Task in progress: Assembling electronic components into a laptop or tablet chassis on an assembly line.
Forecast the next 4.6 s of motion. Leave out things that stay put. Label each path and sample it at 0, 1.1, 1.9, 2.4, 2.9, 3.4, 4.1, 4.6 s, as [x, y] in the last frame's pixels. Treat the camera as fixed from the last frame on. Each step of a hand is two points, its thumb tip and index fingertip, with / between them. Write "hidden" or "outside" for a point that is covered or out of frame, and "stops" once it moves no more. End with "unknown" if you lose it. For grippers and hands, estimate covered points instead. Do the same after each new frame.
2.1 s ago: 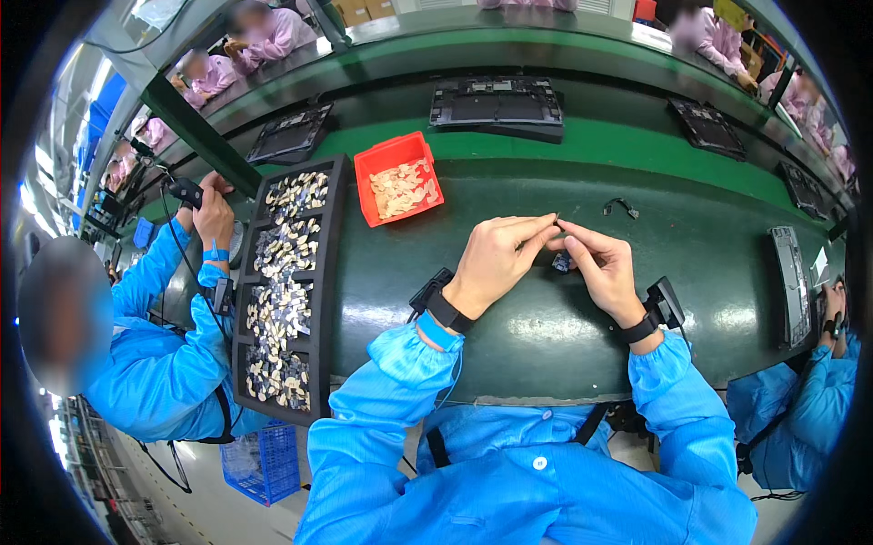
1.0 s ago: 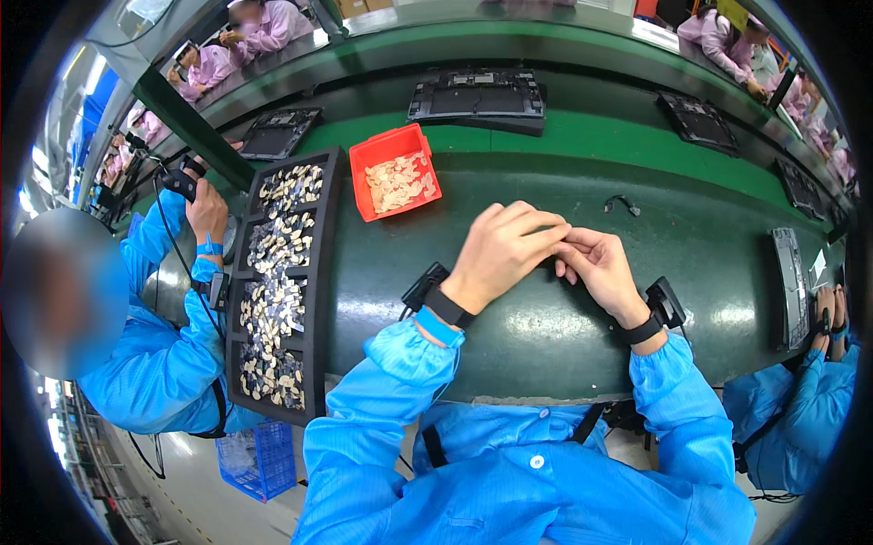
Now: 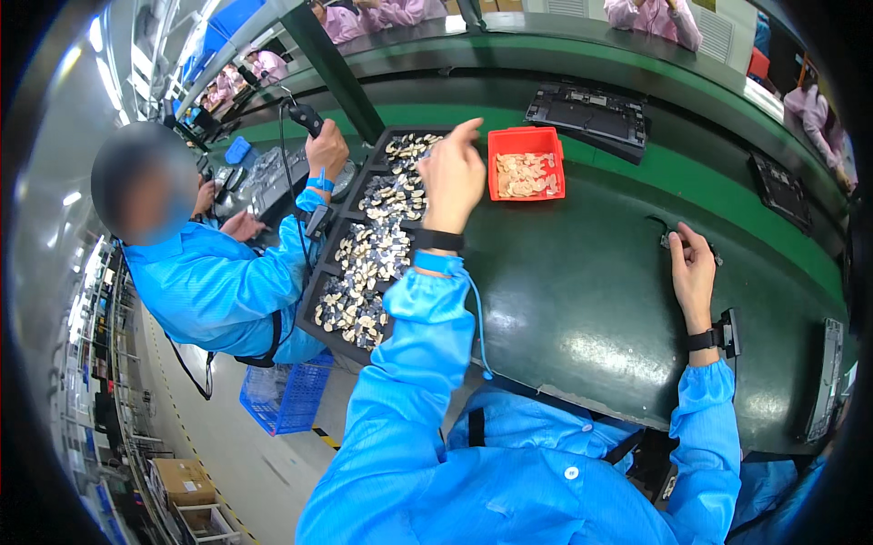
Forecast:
black flex cable with small circuit board: hidden [639, 215] [652, 254] [653, 265] [649, 262] [657, 263] [649, 265] [647, 263]
left hand: [470, 142]/[472, 122] [638, 228]/[640, 206] [634, 227]/[632, 209] [643, 237]/[640, 224] [646, 238]/[649, 244] [648, 242]/[651, 229] [642, 252]/[645, 244] [616, 234]/[629, 224]
right hand: [672, 237]/[677, 228] [635, 264]/[654, 226] [655, 253]/[648, 238] [658, 261]/[645, 239] [655, 263]/[643, 244] [663, 260]/[652, 238] [653, 276]/[640, 261] [654, 257]/[642, 248]

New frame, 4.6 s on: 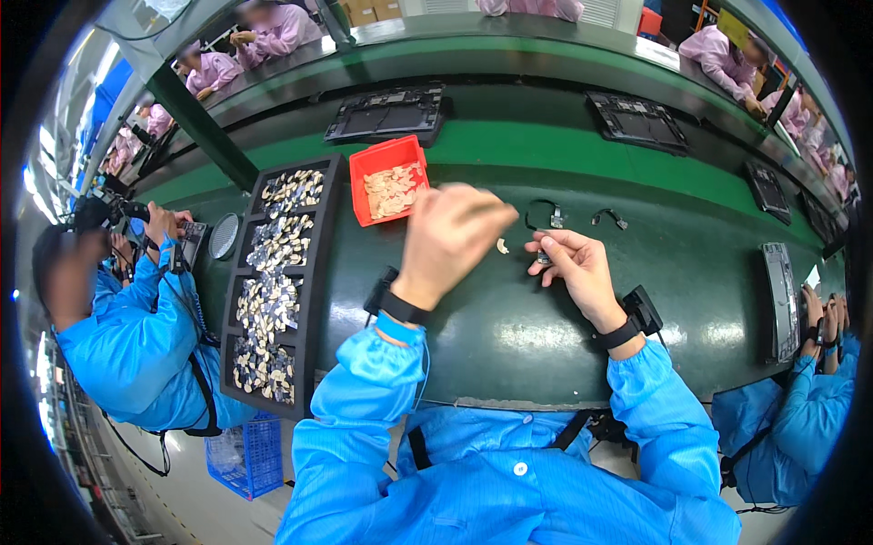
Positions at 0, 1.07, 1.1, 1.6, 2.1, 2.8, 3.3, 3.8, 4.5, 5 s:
black flex cable with small circuit board: [540, 248] [533, 230] [531, 232] [556, 217] [552, 216] [514, 215] [515, 227] stops
black flex cable with small circuit board: hidden hidden hidden hidden hidden hidden hidden [441, 202] [541, 213] [541, 225]
left hand: [495, 229]/[505, 216] [370, 159]/[347, 137] [357, 158]/[336, 141] [518, 366]/[520, 309] [400, 244]/[409, 225] [305, 195]/[294, 201] [288, 191]/[281, 192] [417, 168]/[418, 155] [538, 215]/[533, 203] [534, 218]/[524, 204]
right hand: [546, 240]/[532, 233] [542, 242]/[537, 234] [540, 241]/[537, 234] [558, 230]/[557, 221] [552, 235]/[550, 222] [523, 213]/[523, 217] [522, 224]/[519, 225] [510, 237]/[517, 204] [537, 227]/[540, 185] [552, 216]/[532, 204]

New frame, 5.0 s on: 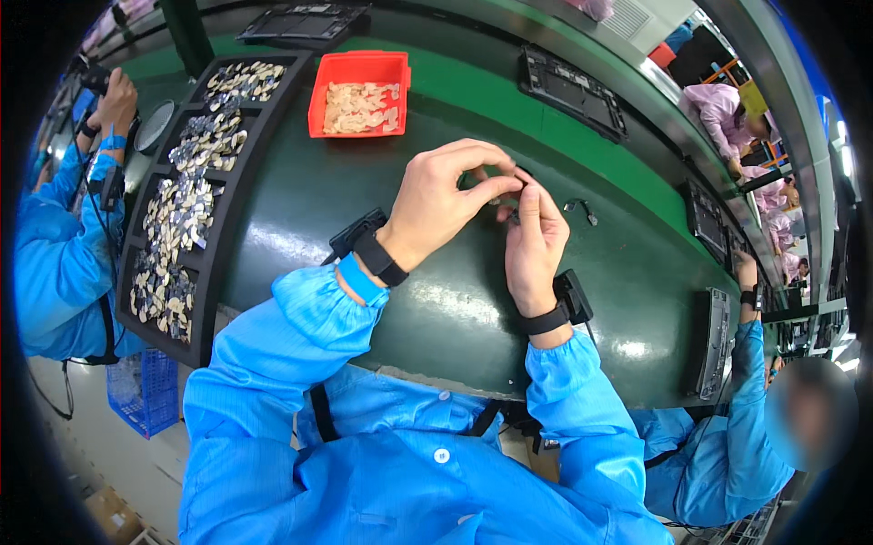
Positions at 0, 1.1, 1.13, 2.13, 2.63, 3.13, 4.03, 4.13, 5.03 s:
black flex cable with small circuit board: [516, 193] [504, 187] [504, 184] [490, 207] [478, 181] [643, 165] [633, 244] stops
left hand: [513, 184]/[506, 166] [499, 183]/[499, 162] [497, 182]/[499, 161] [481, 203]/[501, 187] [413, 103]/[418, 89] [449, 155]/[476, 140] [220, 153]/[209, 146] [220, 150]/[214, 145] [509, 145]/[507, 125]
right hand: [529, 189]/[509, 169] [512, 197]/[508, 168] [512, 196]/[506, 168] [480, 203]/[465, 198] [478, 203]/[468, 184] [642, 187]/[637, 177] [657, 233]/[652, 236] [655, 235]/[649, 239] [517, 172]/[510, 141]

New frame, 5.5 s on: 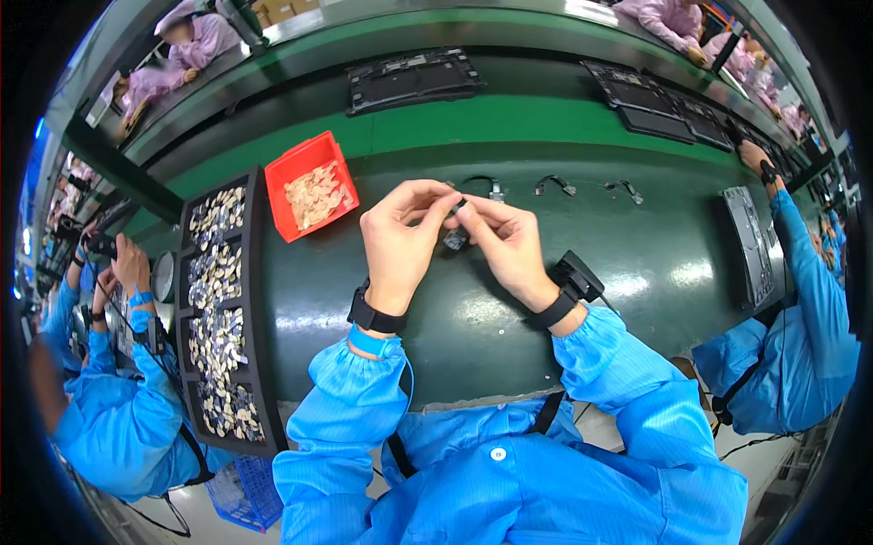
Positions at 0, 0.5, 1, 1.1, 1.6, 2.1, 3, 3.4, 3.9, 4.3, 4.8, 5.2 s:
black flex cable with small circuit board: [457, 225] [452, 233] [448, 220] [442, 218] [455, 239] [433, 229] [283, 169] [297, 165] [317, 149] [461, 184] [627, 331] [611, 289]
open dark tablet chassis: [412, 80] [412, 80] [412, 80] [412, 80] [412, 80] [412, 80] [412, 80] [341, 97] [445, 78] [534, 334] [533, 344] [533, 341]
left hand: [451, 201]/[447, 189] [449, 211]/[449, 199] [432, 205]/[435, 206] [385, 192]/[390, 190] [449, 234]/[455, 217] [397, 206]/[403, 196] [286, 175]/[302, 163] [304, 177]/[314, 163] [313, 176]/[324, 161] [437, 225]/[435, 189] [598, 349]/[585, 320] [542, 306]/[556, 273]
right hand: [460, 215]/[449, 202] [460, 224]/[446, 209] [461, 224]/[448, 210] [461, 224]/[449, 207] [452, 231]/[441, 229] [453, 240]/[444, 229] [347, 114]/[352, 105] [386, 88]/[412, 87] [519, 74]/[517, 67] [626, 331]/[629, 294] [646, 327]/[591, 324] [605, 298]/[595, 293]

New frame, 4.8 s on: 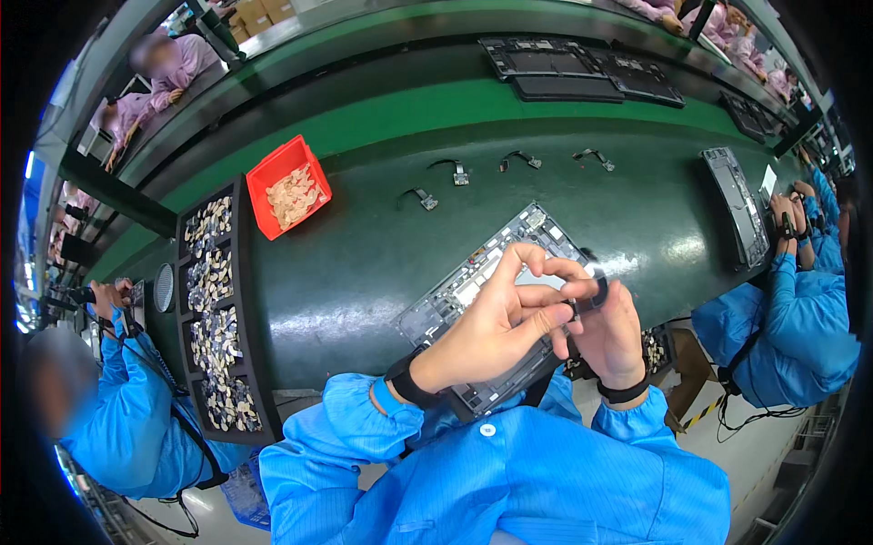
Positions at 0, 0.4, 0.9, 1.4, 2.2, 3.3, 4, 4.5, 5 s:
black flex cable with small circuit board: [595, 292] [582, 254] [570, 270] [560, 276] [560, 279] [557, 273] [575, 268] [567, 277] [565, 273]
open dark tablet chassis: [498, 311] [508, 312] [505, 329] [500, 329] hidden [496, 325] [525, 328] stops
left hand: [565, 312]/[549, 283] [514, 277]/[524, 242] [517, 309]/[531, 276] [518, 317]/[524, 283] unknown
right hand: [615, 287]/[556, 287] [576, 263]/[567, 259] [559, 268]/[557, 264] [547, 270]/[550, 273] [546, 271]/[549, 274] [547, 270]/[556, 267] [579, 245]/[584, 244] [607, 231]/[606, 237] [604, 234]/[602, 239]

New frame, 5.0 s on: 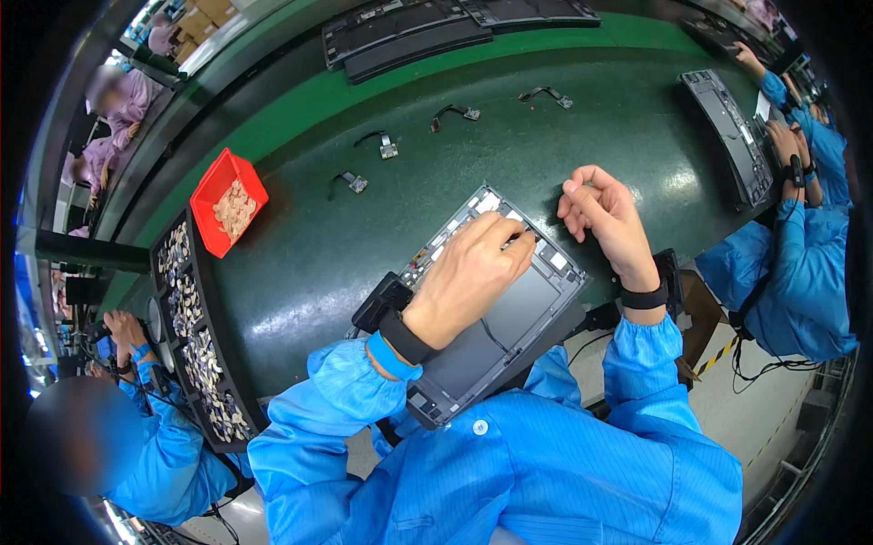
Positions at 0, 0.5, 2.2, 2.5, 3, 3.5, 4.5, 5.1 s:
black flex cable with small circuit board: [351, 180] [351, 180] [351, 180] [351, 180] [351, 180] [351, 180] [330, 176] [457, 209]
open dark tablet chassis: [486, 308] [485, 310] [160, 177] stops
open dark tablet chassis: [402, 34] [402, 34] [402, 34] [402, 34] [310, 59] [411, 300] [360, 359] [360, 335]
left hand: [525, 259]/[526, 243] [528, 270]/[527, 248] [399, 345]/[366, 311] [403, 342]/[378, 308] [406, 349]/[382, 312] [343, 349]/[341, 304] [378, 352]/[320, 319] [420, 254]/[414, 200]
right hand: [568, 184]/[568, 190] [551, 205]/[554, 206] [265, 72]/[279, 76] [416, 31]/[468, 35] [406, 17]/[423, 26] [563, 227]/[567, 199] [337, 181]/[321, 152] [468, 198]/[465, 193]

